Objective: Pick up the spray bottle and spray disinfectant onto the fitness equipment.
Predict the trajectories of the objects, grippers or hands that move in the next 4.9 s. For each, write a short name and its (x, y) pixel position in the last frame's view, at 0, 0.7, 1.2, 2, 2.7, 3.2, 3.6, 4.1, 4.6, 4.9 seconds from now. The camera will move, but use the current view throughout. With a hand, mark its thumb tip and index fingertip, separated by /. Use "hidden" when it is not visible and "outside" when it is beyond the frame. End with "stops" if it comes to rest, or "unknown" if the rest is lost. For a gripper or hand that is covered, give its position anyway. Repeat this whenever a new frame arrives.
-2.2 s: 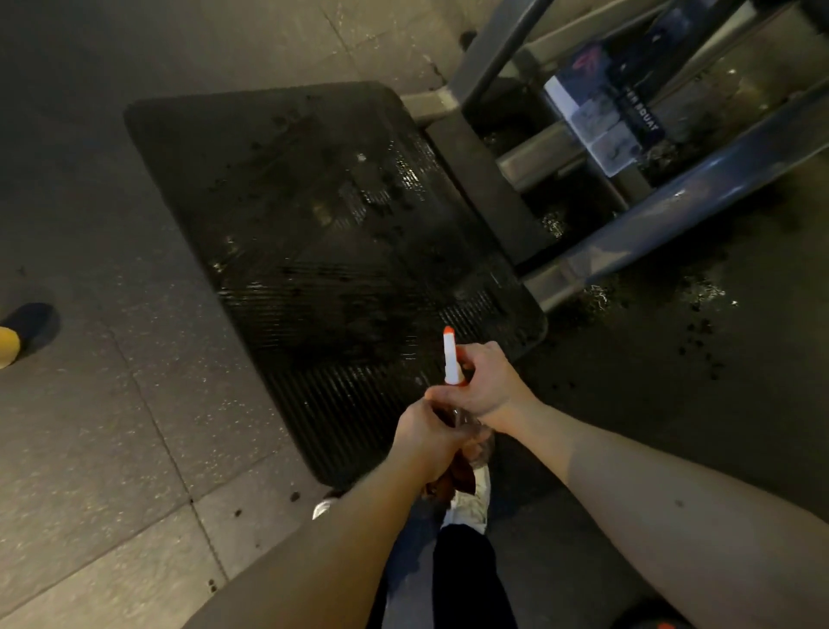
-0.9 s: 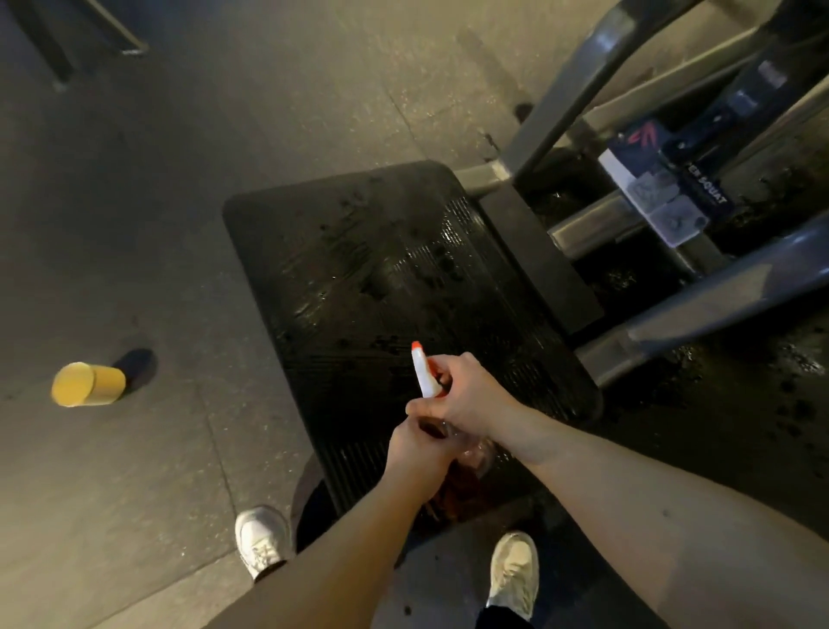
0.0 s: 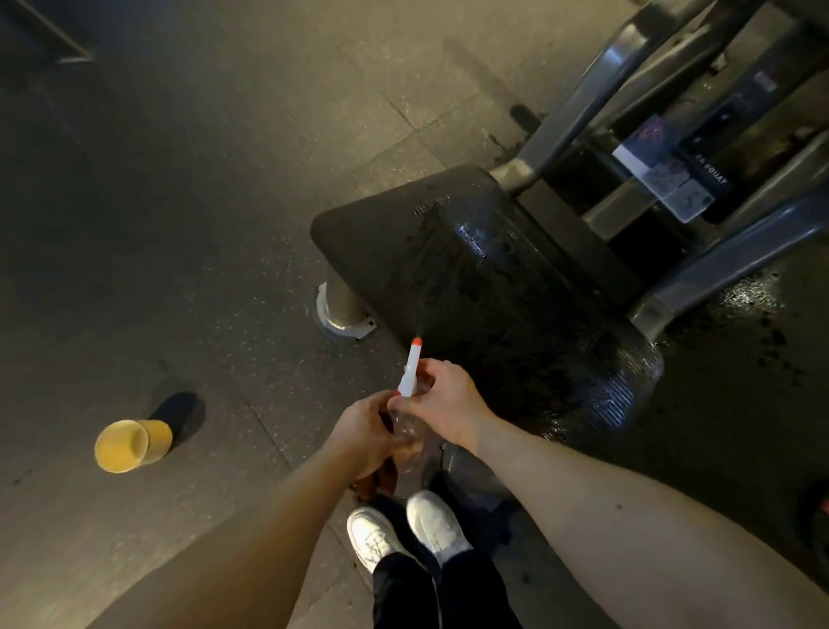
clear spray bottle with white and orange nozzle: (405, 412) (335, 314) (272, 229) (289, 132) (348, 144) (355, 135) (357, 132) (348, 126) (330, 145) (314, 157)
dark brown towel: (377, 480) (286, 354) (216, 262) (227, 134) (298, 129) (308, 126) (309, 131) (302, 125) (283, 134) (269, 137)
left hand: (417, 440)/(403, 397) (329, 335)/(339, 308) (257, 248)/(278, 225) (268, 143)/(294, 133) (326, 149)/(342, 146) (337, 143)/(353, 137) (339, 142)/(352, 140) (329, 137)/(352, 136) (306, 151)/(334, 153) (286, 158)/(315, 161)
right hand: (389, 403)/(405, 370) (319, 295)/(348, 287) (257, 201)/(304, 205) (287, 110)/(323, 133) (357, 125)/(376, 153) (363, 113)/(381, 142) (363, 109)/(381, 134) (353, 103)/(374, 127) (338, 128)/(357, 155) (323, 140)/(340, 172)

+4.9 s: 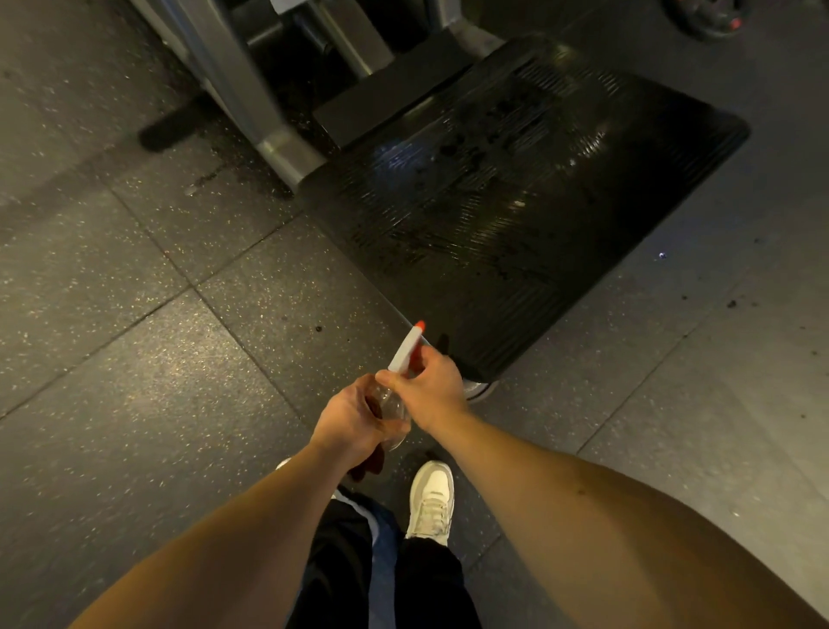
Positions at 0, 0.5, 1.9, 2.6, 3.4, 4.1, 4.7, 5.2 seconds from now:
clear spray bottle with white and orange nozzle: (394, 389) (415, 424) hidden hidden hidden hidden outside hidden
dark brown towel: (368, 463) (375, 490) outside hidden hidden hidden outside outside
left hand: (410, 428)/(392, 389) (419, 461)/(405, 410) outside unknown
right hand: (373, 375)/(404, 350) (393, 405)/(424, 381) unknown

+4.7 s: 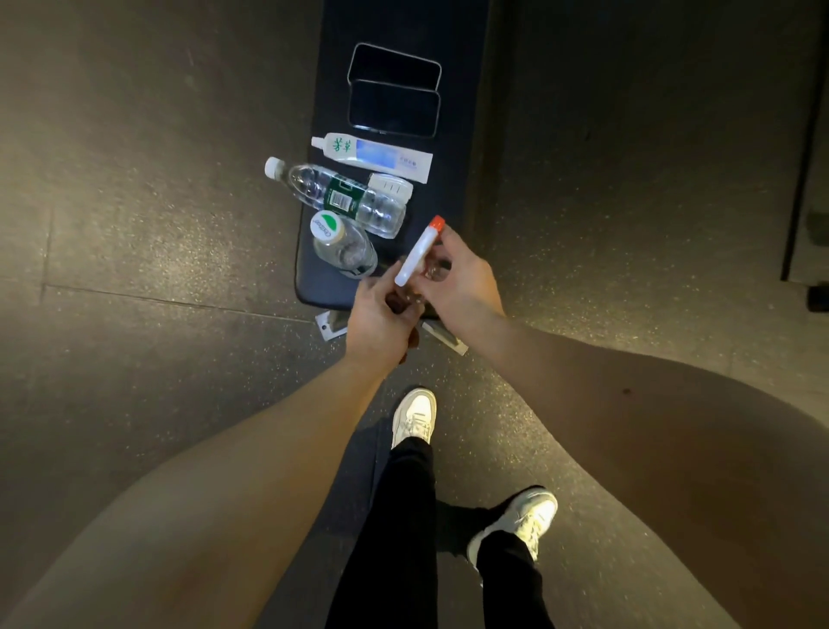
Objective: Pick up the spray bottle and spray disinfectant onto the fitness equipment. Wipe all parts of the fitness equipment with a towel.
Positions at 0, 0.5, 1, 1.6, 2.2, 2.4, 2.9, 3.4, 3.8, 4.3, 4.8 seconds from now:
clear spray bottle with white and orange nozzle: (416, 270) (424, 275) (473, 292) (473, 292) hidden hidden hidden hidden hidden hidden hidden
dark brown towel: (408, 340) (402, 359) (533, 466) outside outside outside hidden hidden hidden hidden hidden
left hand: (416, 301)/(401, 263) (413, 314)/(393, 287) (593, 409)/(559, 402) outside outside outside unknown
right hand: (408, 277)/(429, 227) (438, 303)/(466, 237) (556, 475)/(545, 434) outside outside outside unknown

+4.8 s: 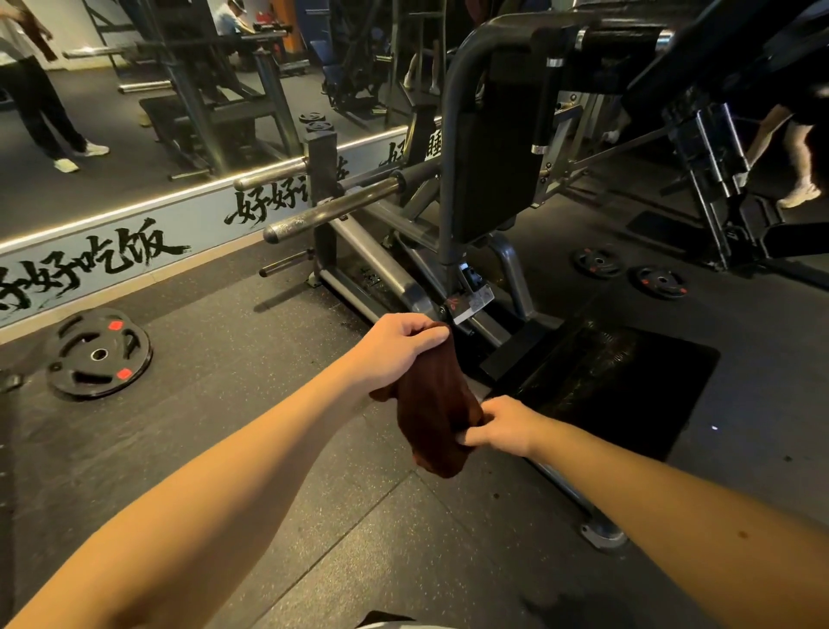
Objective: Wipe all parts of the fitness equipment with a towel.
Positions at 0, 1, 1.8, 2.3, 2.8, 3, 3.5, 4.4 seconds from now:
dark brown towel: (434, 402) (451, 413) (472, 416) (479, 399) (475, 392) (474, 392) (501, 416) (561, 397)
left hand: (444, 330)/(442, 345) (427, 403)/(438, 433) (422, 377)/(419, 396) (431, 367)/(412, 358) (425, 356)/(415, 367) (432, 353)/(418, 366) (515, 386)/(489, 378) (553, 373)/(544, 365)
right hand: (456, 436)/(455, 428) (451, 379)/(442, 362) (519, 397)/(522, 383) (531, 413)/(528, 384) (528, 385)/(529, 390) (522, 373)/(520, 388) (525, 349)/(495, 378) (573, 377)/(562, 374)

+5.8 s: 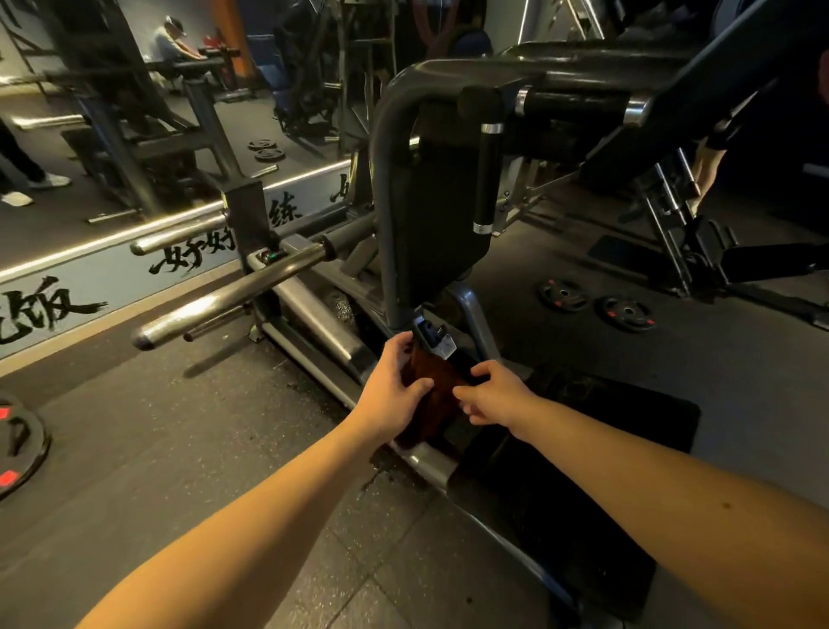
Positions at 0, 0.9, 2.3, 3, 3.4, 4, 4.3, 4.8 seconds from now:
dark brown towel: (431, 393) (528, 261) (623, 115) (602, 110) (591, 110) (609, 120) (627, 117) (658, 133)
left hand: (431, 380)/(414, 333) (525, 262)/(523, 241) (522, 120)/(515, 74) (500, 115)/(494, 80) (502, 113)/(499, 78) (495, 115)/(499, 78) (501, 113)/(500, 78) (613, 103)/(590, 90)
right hand: (452, 388)/(465, 377) (545, 240)/(525, 236) (606, 66)/(598, 91) (573, 75)/(559, 79) (560, 64)/(551, 68) (618, 64)/(599, 71) (648, 74)/(633, 77) (674, 87)/(666, 92)

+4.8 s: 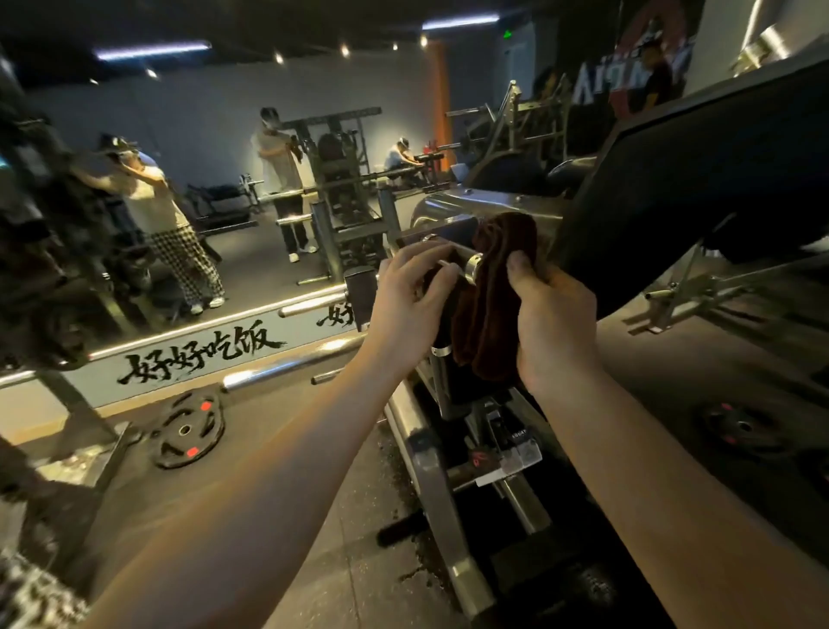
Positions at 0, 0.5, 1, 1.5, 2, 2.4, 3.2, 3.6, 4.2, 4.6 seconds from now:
dark brown towel: (494, 298) (498, 331) (445, 356) (418, 254) (451, 274) (449, 272) (458, 288) (429, 268) (450, 285) (431, 218)
left hand: (451, 265)/(453, 247) (461, 291)/(453, 257) (437, 352)/(444, 344) (407, 253)/(407, 220) (440, 248)/(445, 235) (443, 240)/(451, 232) (456, 248)/(467, 232) (415, 241)/(415, 229) (443, 290)/(444, 267) (424, 217)/(432, 192)
right hand: (509, 253)/(497, 259) (517, 289)/(503, 290) (458, 314)/(433, 304) (478, 261)/(491, 233) (481, 266)/(484, 244) (480, 269)/(481, 247) (484, 268)/(483, 246) (482, 267)/(485, 245) (483, 265)/(487, 242) (478, 264)/(480, 243)

